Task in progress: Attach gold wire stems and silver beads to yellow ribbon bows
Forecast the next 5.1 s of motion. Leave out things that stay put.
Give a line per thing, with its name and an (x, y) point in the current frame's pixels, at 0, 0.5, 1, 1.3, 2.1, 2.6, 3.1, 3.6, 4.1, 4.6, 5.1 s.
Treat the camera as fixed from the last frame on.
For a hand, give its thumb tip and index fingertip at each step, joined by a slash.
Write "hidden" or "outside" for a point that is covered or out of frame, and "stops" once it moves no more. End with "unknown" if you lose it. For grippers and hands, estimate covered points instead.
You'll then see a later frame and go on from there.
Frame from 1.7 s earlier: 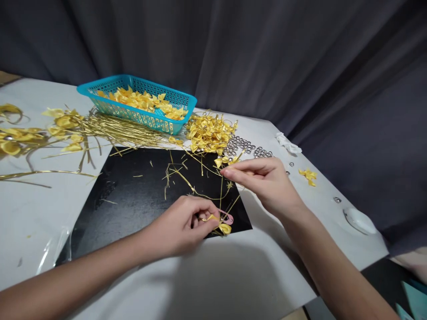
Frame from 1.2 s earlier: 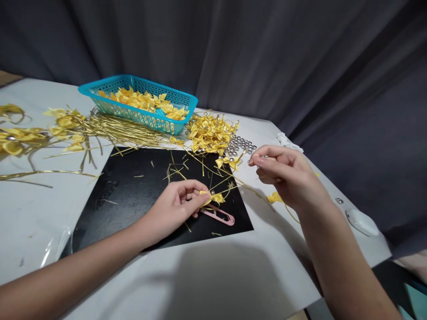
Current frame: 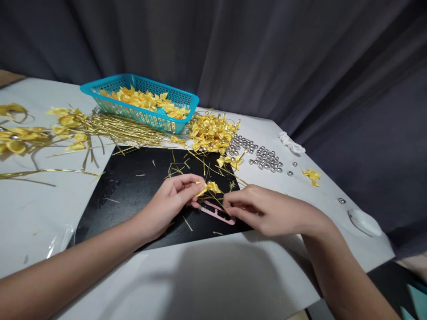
yellow ribbon bow: (208, 187) (211, 195) (210, 195) (213, 196) (213, 196) (207, 192) (203, 185) (202, 185) (205, 188) (214, 202) (207, 188)
thin gold wire strand: (218, 203) (232, 203) (226, 211) (219, 206) (218, 206) (220, 204) (226, 199) (222, 214) (228, 201) (230, 178) (232, 177)
left hand: (212, 185)/(209, 191) (215, 190)/(212, 198) (216, 191)/(211, 199) (220, 194)/(215, 201) (221, 195)/(214, 200) (212, 189)/(209, 196) (208, 181)/(207, 188) (207, 179)/(205, 187) (209, 185)/(207, 191) (222, 197)/(219, 206) (213, 184)/(211, 193)
right hand: (231, 213)/(236, 222) (254, 212)/(267, 218) (220, 206)/(229, 207) (208, 187)/(213, 191) (209, 188)/(214, 193) (219, 193)/(223, 198) (241, 207)/(249, 219) (244, 239)/(250, 248) (246, 217)/(234, 218) (245, 156)/(239, 160) (251, 163)/(248, 171)

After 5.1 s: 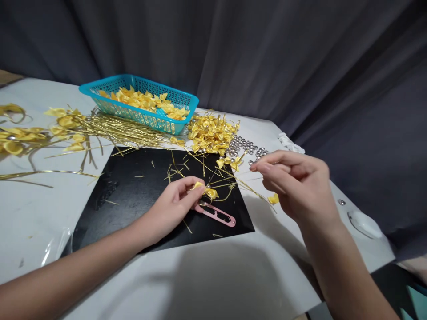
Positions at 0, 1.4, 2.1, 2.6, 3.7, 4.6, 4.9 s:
yellow ribbon bow: (206, 190) (203, 190) (199, 183) (204, 192) stops
thin gold wire strand: (232, 179) (203, 201) (205, 204) (211, 226) (222, 178) (251, 178) (311, 156)
left hand: (213, 186)/(211, 195) (211, 186)/(207, 192) (206, 179)/(204, 186) (216, 192)/(207, 195) (213, 190)/(211, 198) (208, 186)/(204, 195) (211, 188)/(206, 197)
right hand: (251, 165)/(248, 172) (208, 221)/(217, 232) (220, 215)/(214, 210) (206, 184)/(208, 190) (231, 165)/(232, 171) (311, 134)/(314, 140) (398, 116)/(409, 122)

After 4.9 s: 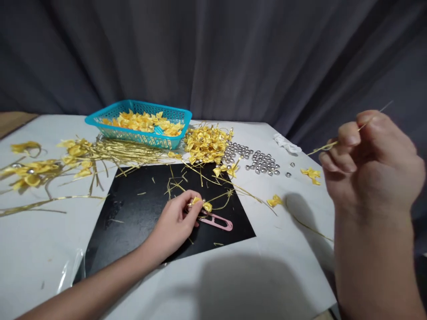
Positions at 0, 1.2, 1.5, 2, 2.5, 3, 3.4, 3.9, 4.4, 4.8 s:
yellow ribbon bow: (202, 204) (205, 199) (202, 196) (208, 199) (209, 201) (204, 193) (195, 185) (196, 187) (206, 198) (203, 200)
thin gold wire strand: (294, 161) (361, 209) (394, 225) (217, 207) (212, 211) (241, 224) (264, 200) (277, 205) (213, 206) (203, 208)
left hand: (206, 199)/(204, 208) (214, 198)/(202, 200) (208, 194)/(200, 198) (210, 200)/(208, 201) (212, 202)/(209, 203) (205, 194)/(202, 195) (196, 188)/(192, 187) (198, 189)/(194, 188) (204, 196)/(202, 197) (206, 199)/(204, 202)

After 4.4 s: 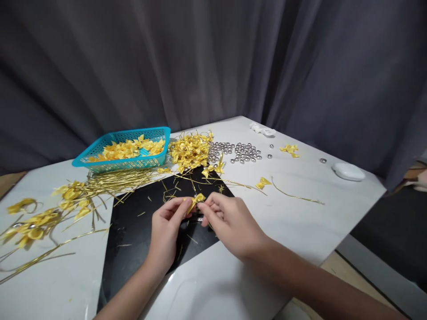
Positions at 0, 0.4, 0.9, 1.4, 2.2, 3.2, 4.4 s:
thin gold wire strand: (202, 204) (197, 210) (196, 210) (194, 210) (213, 194) (224, 194) (208, 215)
left hand: (193, 199)/(193, 200) (196, 201)/(195, 204) (195, 200)/(195, 204) (188, 196)/(189, 201) (189, 195)/(189, 201) (198, 203)/(199, 209) (192, 198)/(191, 203)
right hand: (201, 205)/(205, 217) (196, 209)/(200, 219) (198, 211)/(197, 219) (196, 213)/(199, 222) (226, 185)/(227, 193) (242, 195)/(251, 196) (232, 227)/(225, 231)

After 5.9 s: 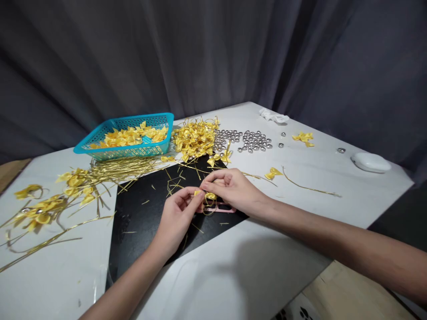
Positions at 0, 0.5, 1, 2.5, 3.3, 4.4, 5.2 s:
yellow ribbon bow: (206, 195) (194, 188) (194, 189) (211, 203) (213, 205) (203, 196) (197, 191)
thin gold wire strand: (209, 211) (216, 196) (212, 208) (222, 180) (223, 181) (222, 193) (211, 206)
left hand: (207, 191)/(206, 195) (197, 185)/(195, 187) (197, 186)/(195, 189) (212, 197)/(212, 203) (218, 200)/(217, 206) (206, 191)/(205, 193) (199, 188)/(198, 192)
right hand: (200, 184)/(203, 191) (233, 207)/(230, 208) (249, 231)/(230, 229) (231, 161)/(234, 166) (234, 158)/(234, 162) (240, 190)/(241, 199) (235, 225)/(224, 224)

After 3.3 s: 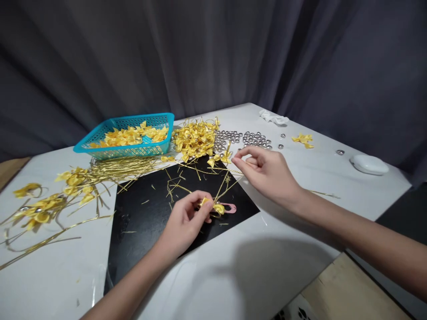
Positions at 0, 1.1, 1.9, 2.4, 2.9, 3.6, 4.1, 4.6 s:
yellow ribbon bow: (213, 205) (203, 196) (197, 191) (199, 192) (197, 192) (195, 191) (197, 191) (202, 191)
thin gold wire strand: (223, 181) (223, 193) (211, 206) (222, 191) (221, 199) (210, 219) (202, 223) (204, 219)
left hand: (218, 200)/(217, 206) (207, 191)/(205, 193) (200, 188)/(198, 192) (201, 188)/(199, 193) (199, 188)/(198, 192) (198, 186)/(196, 191) (200, 188)/(198, 191) (202, 188)/(202, 191)
right hand: (234, 159)/(235, 163) (240, 190)/(242, 199) (235, 225)/(224, 224) (243, 194)/(250, 201) (244, 220)/(242, 223) (238, 266)/(236, 263) (208, 190)/(207, 196) (199, 177)/(202, 186)

